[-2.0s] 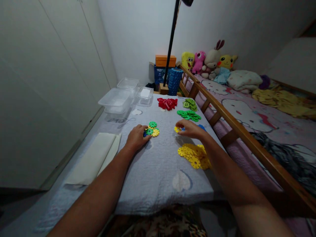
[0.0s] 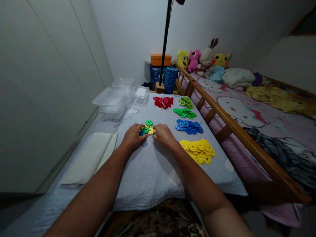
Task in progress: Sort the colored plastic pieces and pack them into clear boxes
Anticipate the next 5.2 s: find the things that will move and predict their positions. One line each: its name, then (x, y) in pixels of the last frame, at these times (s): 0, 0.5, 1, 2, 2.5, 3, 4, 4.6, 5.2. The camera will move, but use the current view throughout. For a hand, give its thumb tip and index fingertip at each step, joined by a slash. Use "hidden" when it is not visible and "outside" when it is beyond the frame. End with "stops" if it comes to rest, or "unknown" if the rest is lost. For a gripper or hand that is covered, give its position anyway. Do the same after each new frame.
yellow flower-shaped plastic disc: (152, 130) (152, 130) (171, 132) (186, 143) hidden hidden hidden hidden hidden
yellow flower-shaped plastic disc: (151, 132) (151, 132) (151, 132) (151, 132) (152, 131) (154, 132) (204, 145) hidden hidden
right hand: (153, 135)/(152, 131) (151, 133)/(152, 129) (173, 136)/(170, 129) (183, 146)/(180, 138) (152, 135)/(153, 129) (155, 135)/(154, 130) (202, 149)/(197, 142) (163, 133)/(160, 127) (149, 125)/(150, 121)

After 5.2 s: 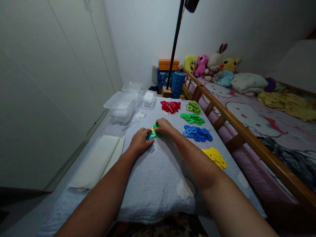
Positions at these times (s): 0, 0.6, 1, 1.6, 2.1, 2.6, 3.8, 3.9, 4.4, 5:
green flower-shaped plastic disc: (156, 126) (183, 115) (187, 114) (188, 116) (190, 116) hidden hidden hidden hidden hidden
green flower-shaped plastic disc: hidden (157, 127) (157, 127) (157, 127) (157, 127) (157, 127) (184, 114) (186, 114) (188, 114) hidden
right hand: (156, 129)/(157, 125) (183, 117)/(182, 113) (186, 118)/(187, 114) (186, 120)/(188, 114) (189, 122)/(191, 113) (187, 120)/(187, 111) (184, 116)/(184, 112) (186, 116)/(186, 112) (186, 117)/(187, 112) (161, 136)/(159, 130)

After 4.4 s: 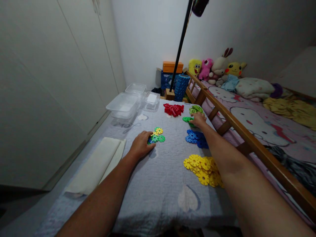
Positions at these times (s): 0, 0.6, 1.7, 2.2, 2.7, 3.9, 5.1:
green flower-shaped plastic disc: (161, 138) (161, 138) (195, 118) (194, 119) hidden hidden hidden
green flower-shaped plastic disc: (155, 138) (155, 138) (155, 138) (155, 138) (155, 138) (182, 126) hidden
right hand: (189, 121)/(191, 116) (162, 141)/(161, 134) (194, 121)/(194, 117) (194, 120)/(194, 117) (181, 121)/(179, 124) (183, 130)/(181, 124) (173, 128)/(171, 124)

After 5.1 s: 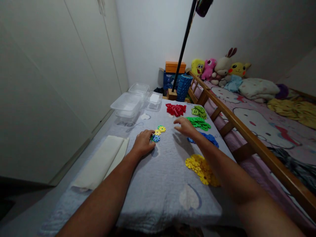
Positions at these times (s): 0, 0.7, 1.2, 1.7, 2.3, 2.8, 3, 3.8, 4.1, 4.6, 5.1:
blue flower-shaped plastic disc: (156, 139) (157, 140) (160, 141) (182, 134) (193, 133) hidden hidden hidden hidden hidden hidden
yellow flower-shaped plastic disc: (162, 129) (162, 129) (162, 129) (162, 129) (162, 129) (162, 129) (162, 129) (182, 136) (200, 155) (211, 162) hidden
right hand: (176, 127)/(173, 124) (161, 141)/(158, 137) (158, 145)/(157, 138) (182, 137)/(180, 132) (192, 136)/(192, 132) (168, 132)/(165, 128) (164, 131)/(160, 127) (181, 139)/(179, 132) (198, 158)/(195, 150) (206, 165)/(202, 156) (170, 141)/(167, 137)

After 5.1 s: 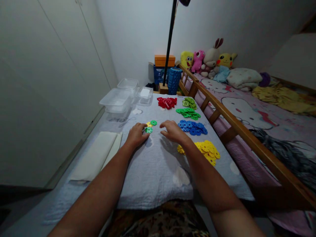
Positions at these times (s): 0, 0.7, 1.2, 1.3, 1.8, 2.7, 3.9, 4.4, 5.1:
green flower-shaped plastic disc: (154, 122) (154, 123) (179, 111) (183, 111) (187, 111) hidden hidden hidden hidden
yellow flower-shaped plastic disc: (149, 124) (149, 124) (149, 124) (149, 124) (149, 124) (149, 125) (200, 145) hidden hidden
left hand: (148, 134)/(148, 127) (149, 134)/(147, 127) (149, 133)/(147, 128) (148, 133)/(147, 128) (148, 133)/(147, 129) (149, 133)/(147, 129) (151, 134)/(147, 129) (146, 129)/(147, 127) (144, 129)/(145, 127)
right hand: (162, 132)/(159, 128) (154, 125)/(153, 123) (182, 112)/(181, 110) (185, 111)/(184, 109) (187, 110)/(187, 110) (151, 127)/(147, 124) (198, 150)/(195, 143) (161, 140)/(159, 134) (155, 133)/(155, 130)

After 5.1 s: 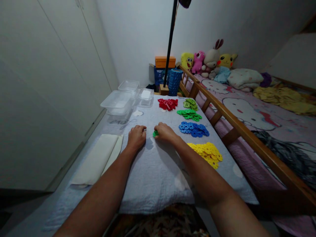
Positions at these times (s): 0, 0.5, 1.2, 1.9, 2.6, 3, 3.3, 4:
green flower-shaped plastic disc: (155, 134) (188, 122) (188, 122) (189, 123) (191, 112) (189, 112) hidden hidden
right hand: (157, 135)/(156, 132) (188, 125)/(186, 120) (180, 125)/(176, 125) (188, 126)/(186, 120) (190, 112)/(190, 110) (188, 111)/(189, 110) (187, 108)/(184, 109) (152, 144)/(153, 140)

